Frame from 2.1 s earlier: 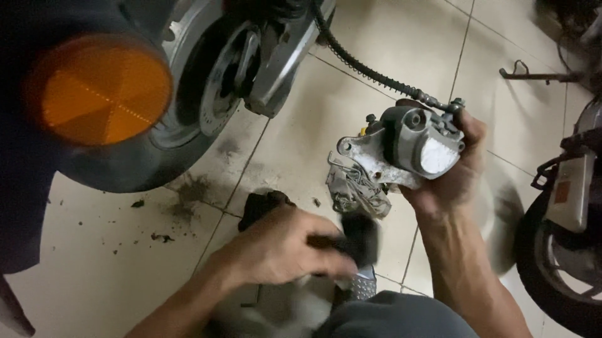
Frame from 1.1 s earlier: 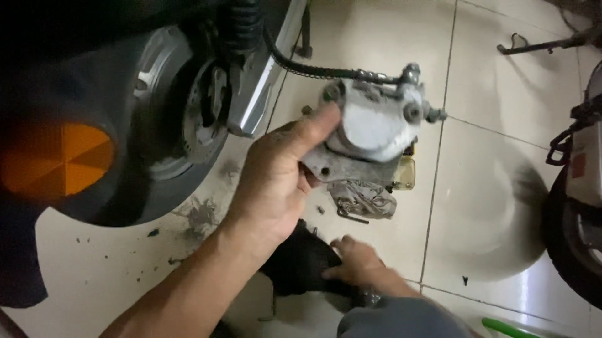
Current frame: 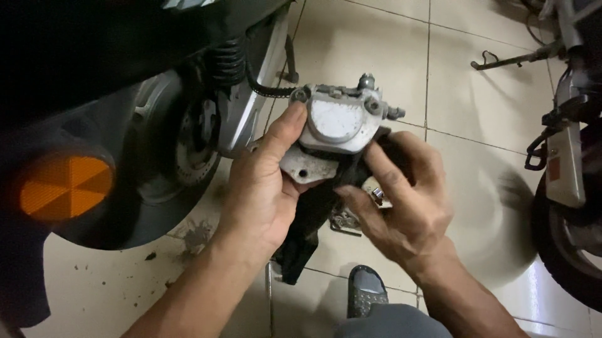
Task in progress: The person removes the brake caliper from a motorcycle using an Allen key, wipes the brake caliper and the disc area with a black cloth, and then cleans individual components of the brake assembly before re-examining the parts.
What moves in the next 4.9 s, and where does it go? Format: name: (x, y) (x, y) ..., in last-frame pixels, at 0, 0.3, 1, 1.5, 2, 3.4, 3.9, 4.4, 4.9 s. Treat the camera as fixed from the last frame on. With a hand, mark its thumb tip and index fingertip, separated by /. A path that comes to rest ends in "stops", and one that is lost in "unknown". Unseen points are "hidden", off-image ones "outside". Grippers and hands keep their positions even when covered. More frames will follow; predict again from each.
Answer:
silver brake caliper: (337, 127) (339, 141) (344, 141) (348, 156) (348, 153) (316, 180) (308, 176) (305, 177) (281, 185)
black cloth: (320, 207) (322, 213) (324, 214) (332, 213) (336, 215) (316, 219) (314, 212) (313, 206) (274, 248)
left hand: (299, 115)/(309, 109) (311, 127)/(321, 127) (319, 129)/(324, 128) (324, 145)/(332, 143) (323, 144)/(333, 141) (311, 169)/(317, 165) (314, 167)/(319, 170) (318, 179)/(298, 159) (301, 194)/(280, 157)
right hand: (343, 185)/(372, 143) (363, 180)/(366, 174) (368, 173)/(363, 171) (372, 173)/(372, 178) (369, 183)/(380, 175) (342, 162)/(343, 152) (330, 159)/(330, 152) (339, 149)/(340, 145) (275, 179)/(272, 175)

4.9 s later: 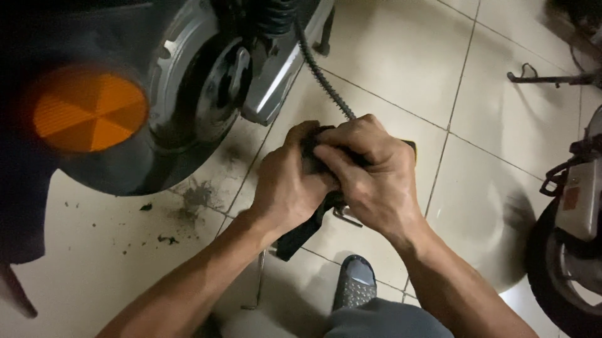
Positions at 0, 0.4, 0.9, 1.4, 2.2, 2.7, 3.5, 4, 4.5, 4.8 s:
silver brake caliper: (315, 158) (311, 156) (323, 158) (337, 159) (318, 166) (311, 156) (321, 158) (323, 155) (319, 166) (324, 177)
black cloth: (309, 223) (304, 223) (319, 198) (336, 200) (336, 203) (314, 211) (340, 183) (312, 213) (352, 188) (332, 222)
left hand: (336, 172)/(318, 128) (332, 169)/(318, 133) (322, 168)/(311, 140) (345, 168)/(319, 128) (331, 178)/(293, 136) (322, 173)/(304, 129) (336, 177)/(314, 131) (328, 179)/(317, 132) (329, 176)/(300, 131) (299, 158)/(302, 141)
right hand: (320, 149)/(317, 144) (315, 147)/(312, 151) (303, 130)/(306, 133) (390, 176)/(394, 170) (374, 169)/(378, 158) (330, 165)/(328, 161) (353, 151)/(353, 145) (341, 167)/(331, 171) (397, 157)/(397, 149) (377, 182)/(375, 175)

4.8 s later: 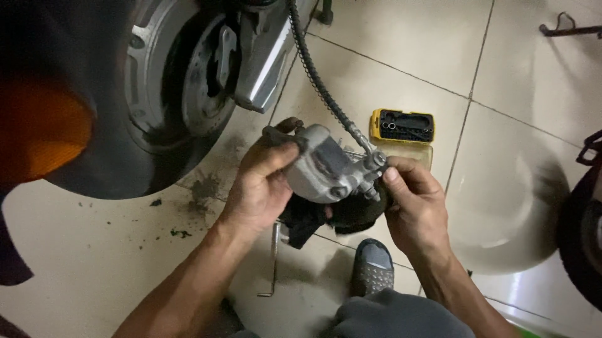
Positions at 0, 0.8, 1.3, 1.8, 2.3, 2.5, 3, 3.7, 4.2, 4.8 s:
silver brake caliper: (325, 166) (306, 155) (292, 158) (283, 158) (285, 159) (282, 158) (280, 161) (271, 161) stops
black cloth: (337, 214) (330, 213) (314, 209) (316, 190) (316, 197) (312, 194) (312, 196) (309, 192) (303, 209) (308, 197)
left hand: (293, 147)/(298, 127) (268, 122)/(287, 118) (284, 125)/(299, 130) (262, 104)/(299, 134) (267, 97)/(296, 129) (262, 119)/(302, 126) (266, 132)/(290, 133) (263, 115)/(279, 132) (256, 115)/(275, 130) (257, 114)/(273, 124)
right hand: (386, 167)/(383, 160) (358, 189)/(357, 183) (314, 195)/(320, 174) (336, 144)/(337, 136) (327, 154)/(326, 146) (329, 141)/(328, 129) (303, 145)/(309, 139) (313, 129)/(316, 126) (298, 165)/(299, 155) (306, 155)/(299, 146)

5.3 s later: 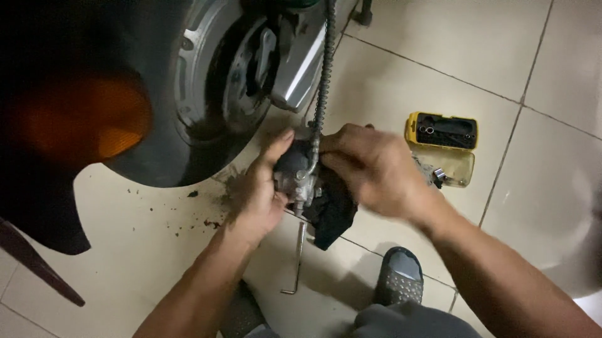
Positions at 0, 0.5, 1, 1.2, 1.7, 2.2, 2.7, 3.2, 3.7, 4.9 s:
silver brake caliper: (298, 169) (302, 163) (294, 153) (292, 146) (270, 128) (259, 111) (304, 147) (339, 142) (316, 122) (318, 114)
black cloth: (334, 205) (338, 218) (338, 218) (338, 218) (338, 218) (338, 218) (338, 218) (338, 218) (338, 218) (325, 209)
small dark brake pad: hidden hidden hidden hidden hidden hidden hidden hidden (290, 181) (281, 212)
left hand: (291, 126)/(303, 135) (295, 132)/(304, 144) (280, 133)/(300, 125) (311, 149)/(294, 120) (295, 150)/(282, 116) (285, 130)/(266, 87) (336, 170)/(289, 126) (367, 181)/(324, 147) (306, 176)/(287, 180) (295, 219)/(290, 215)
right hand: (331, 156)/(320, 156) (325, 210)/(339, 153) (288, 194)/(323, 110) (290, 191)/(330, 109) (305, 165)/(319, 116) (289, 137)/(284, 107) (337, 171)/(316, 140) (357, 139)/(343, 127) (337, 114)/(326, 110) (330, 207)/(326, 194)

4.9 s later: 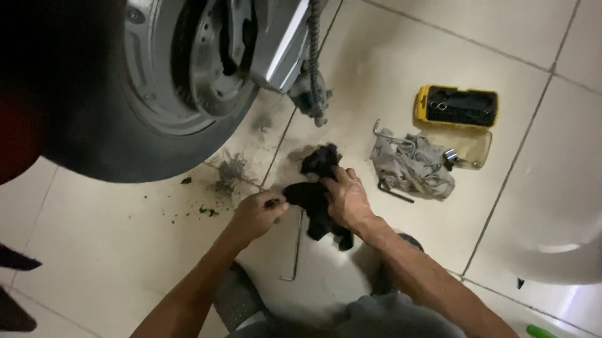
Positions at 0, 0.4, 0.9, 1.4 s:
black cloth: (322, 195) (329, 171) (321, 193) (321, 193)
small dark brake pad: (273, 202) (284, 196) (290, 207) (300, 207)
left hand: (287, 209)/(282, 204) (296, 202)/(295, 197) (300, 215)/(303, 203) (317, 205)/(305, 203)
right hand: (327, 193)/(324, 179) (336, 168)/(337, 158) (387, 190)/(387, 186) (415, 188)/(427, 179)

